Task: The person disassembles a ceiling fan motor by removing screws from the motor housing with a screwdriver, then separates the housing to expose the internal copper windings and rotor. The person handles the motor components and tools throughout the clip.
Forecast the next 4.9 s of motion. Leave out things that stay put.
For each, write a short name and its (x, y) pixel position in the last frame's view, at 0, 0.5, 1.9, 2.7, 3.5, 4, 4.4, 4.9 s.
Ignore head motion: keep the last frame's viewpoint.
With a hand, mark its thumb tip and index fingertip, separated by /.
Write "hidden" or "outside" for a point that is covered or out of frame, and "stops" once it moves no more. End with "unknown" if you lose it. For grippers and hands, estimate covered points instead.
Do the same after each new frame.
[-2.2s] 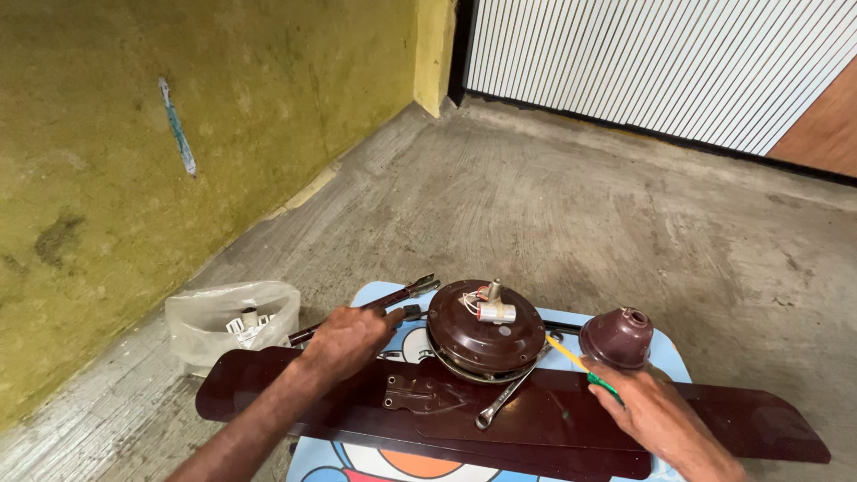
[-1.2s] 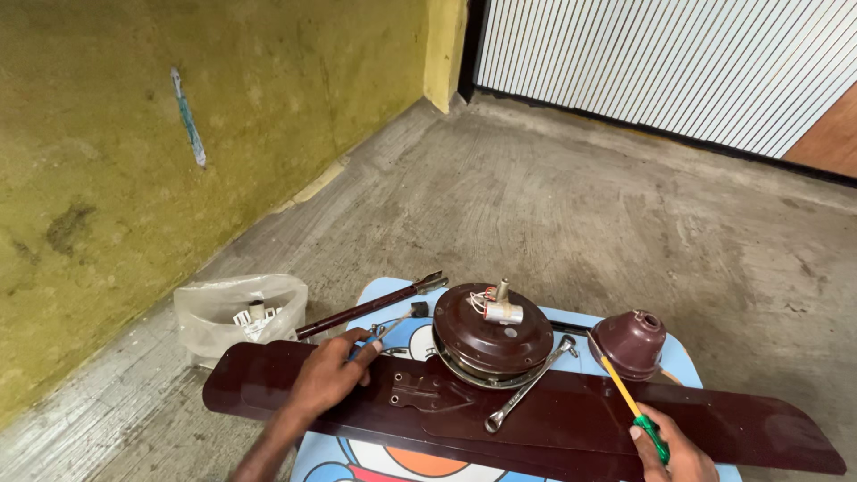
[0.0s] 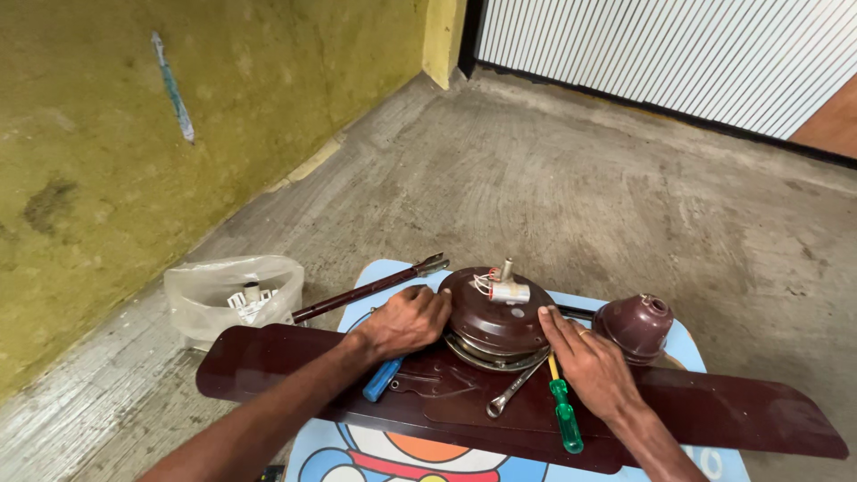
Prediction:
maroon motor cover with copper-wound stator: (497, 309) (522, 280) (445, 327) (406, 319) (396, 318) (380, 314) (382, 320) (389, 321)
left hand: (430, 317)/(444, 290) (459, 273)/(454, 263) (365, 312)/(400, 308) (335, 310)/(374, 331) (329, 311)/(356, 342) (325, 317)/(348, 338) (345, 363)/(338, 319) (336, 356)/(336, 317)
right hand: (570, 345)/(548, 308) (589, 301)/(583, 276) (505, 289)/(497, 278) (436, 293)/(437, 273) (422, 336)/(427, 305) (406, 332)/(409, 307) (426, 332)/(425, 355) (428, 331)/(426, 370)

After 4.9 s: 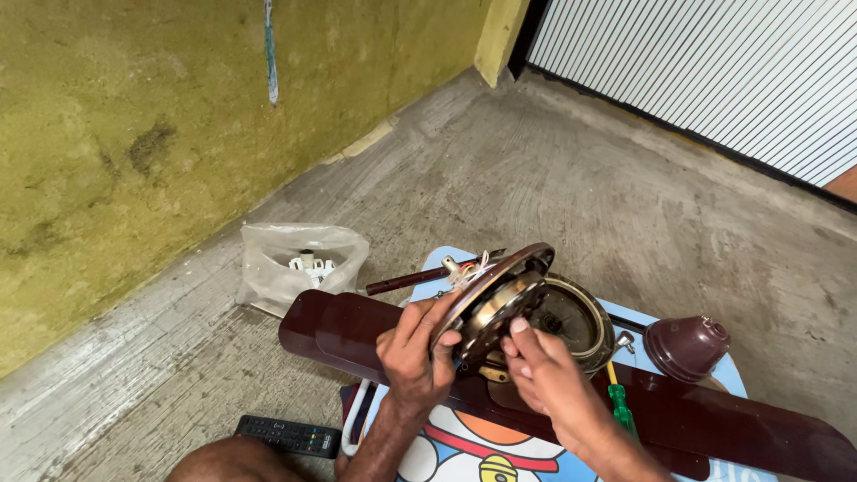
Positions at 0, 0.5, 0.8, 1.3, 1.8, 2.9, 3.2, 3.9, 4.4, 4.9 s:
maroon motor cover with copper-wound stator: (494, 303) (512, 327) (535, 343) (533, 355) (517, 346) (494, 329) (492, 324) (475, 299) (425, 272) (428, 280)
left hand: (461, 326)/(452, 291) (477, 378)/(464, 317) (503, 412)/(481, 339) (488, 412)/(472, 341) (466, 396)/(457, 332) (456, 338)/(450, 303) (449, 326)/(445, 301) (449, 301)/(441, 281) (359, 276)/(365, 278) (334, 278)/(372, 281)
right hand: (517, 319)/(509, 356) (523, 361)/(538, 342) (545, 371)/(538, 356) (608, 377)/(543, 432) (580, 378)/(616, 319) (529, 400)/(580, 323) (481, 407)/(530, 300) (462, 368)/(481, 288) (497, 345)/(509, 361) (483, 301)/(493, 260)

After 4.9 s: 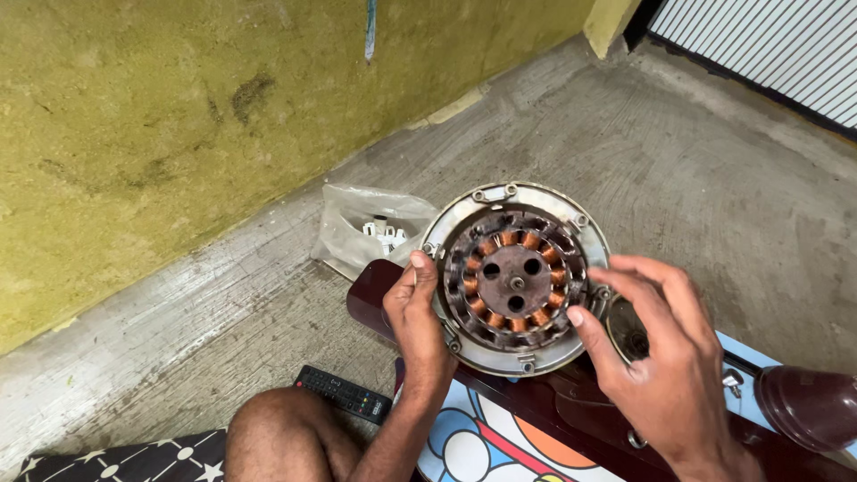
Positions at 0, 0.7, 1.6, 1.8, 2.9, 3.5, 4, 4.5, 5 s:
maroon motor cover with copper-wound stator: (514, 280) (520, 275) (537, 288) (522, 285) (603, 283) (579, 289) (562, 296) stops
left hand: (416, 259)/(454, 268) (431, 255)/(470, 257) (459, 271)/(491, 277) (460, 285)/(482, 275) (545, 293)/(598, 356) (525, 285)/(523, 266) (534, 306)/(516, 280) (533, 311)/(502, 265) (525, 308)/(500, 273)
right hand: (577, 319)/(598, 276) (550, 325)/(580, 237) (602, 308)/(587, 291) (580, 293)/(556, 294) (643, 252)/(647, 263) (603, 261)/(609, 263) (568, 262)/(578, 261) (656, 343)/(655, 330) (658, 355)/(651, 334)

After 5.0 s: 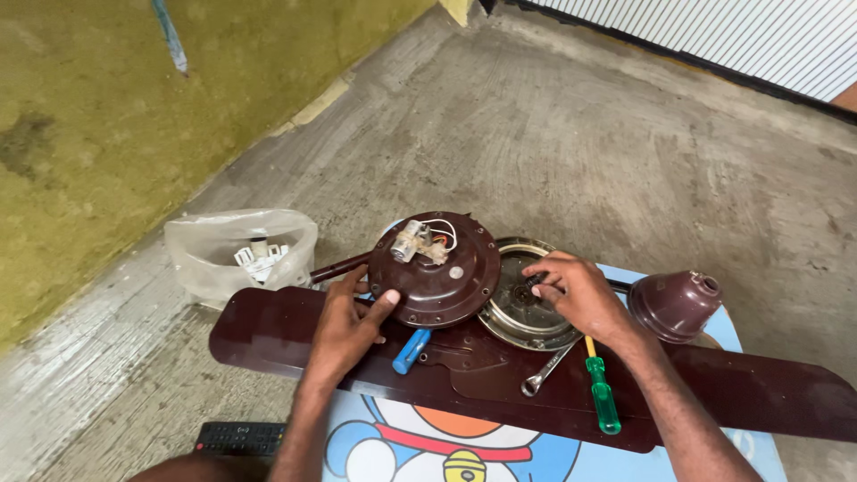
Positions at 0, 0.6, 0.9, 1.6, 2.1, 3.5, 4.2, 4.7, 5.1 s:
green-handled screwdriver with yellow shaft: (593, 359) (593, 359) (593, 359) (613, 362) (661, 286) (648, 286) (656, 291) (647, 290) (663, 289)
small dark metal ring: (534, 280) (540, 290) (537, 287) (515, 272) (526, 284) (526, 300) (566, 240) (553, 278) (535, 290)
left hand: (396, 294)/(369, 265) (511, 311)/(516, 280) (536, 290)/(543, 262) (521, 289)/(517, 261) (530, 298)/(531, 276) (510, 308)/(514, 290) (562, 249)/(568, 243) (567, 285)/(565, 278) (524, 307)/(523, 287)
right hand: (534, 295)/(525, 278) (555, 300)/(548, 281) (565, 293)/(555, 288) (641, 416)/(606, 388) (681, 290)/(687, 281) (658, 277)/(672, 280) (669, 281)/(680, 284) (658, 278)/(669, 282) (675, 285)/(689, 287)

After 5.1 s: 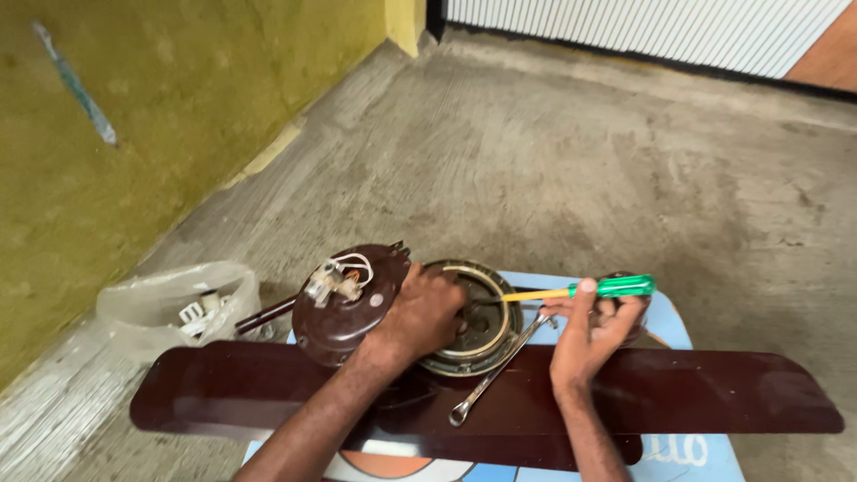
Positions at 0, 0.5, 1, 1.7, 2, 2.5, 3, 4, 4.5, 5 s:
green-handled screwdriver with yellow shaft: (570, 291) (556, 296) (548, 295) (541, 310) (538, 310) (535, 311) (569, 307) stops
small dark metal ring: (465, 305) (457, 319) stops
left hand: (456, 324)/(454, 304) (435, 337)/(440, 313) (455, 330)/(450, 313) (442, 326)/(448, 313) (440, 326)/(448, 315) (439, 327)/(452, 312) (438, 327)/(448, 320) (444, 316)/(462, 311) stops
right hand: (589, 284)/(606, 284) (574, 288)/(587, 284) (566, 289)/(578, 276) (562, 307)/(570, 293) (559, 306)/(566, 294) (553, 311)/(562, 295) (596, 302)/(604, 292) (591, 298)/(598, 288) stops

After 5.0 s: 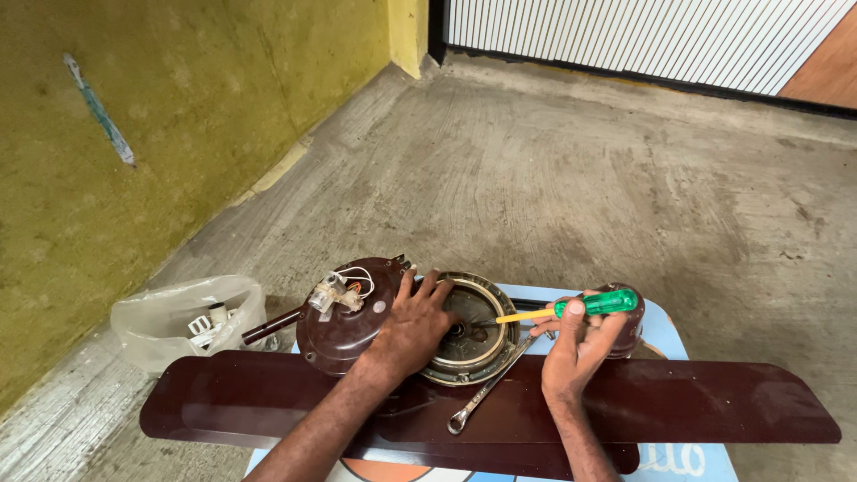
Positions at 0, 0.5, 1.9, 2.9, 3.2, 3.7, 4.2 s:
left hand: (436, 324)/(449, 321) (435, 327)/(449, 322) (455, 327)/(453, 313) (455, 327)/(452, 315) (427, 313)/(435, 300) (475, 339)/(463, 323) (476, 341)/(465, 332)

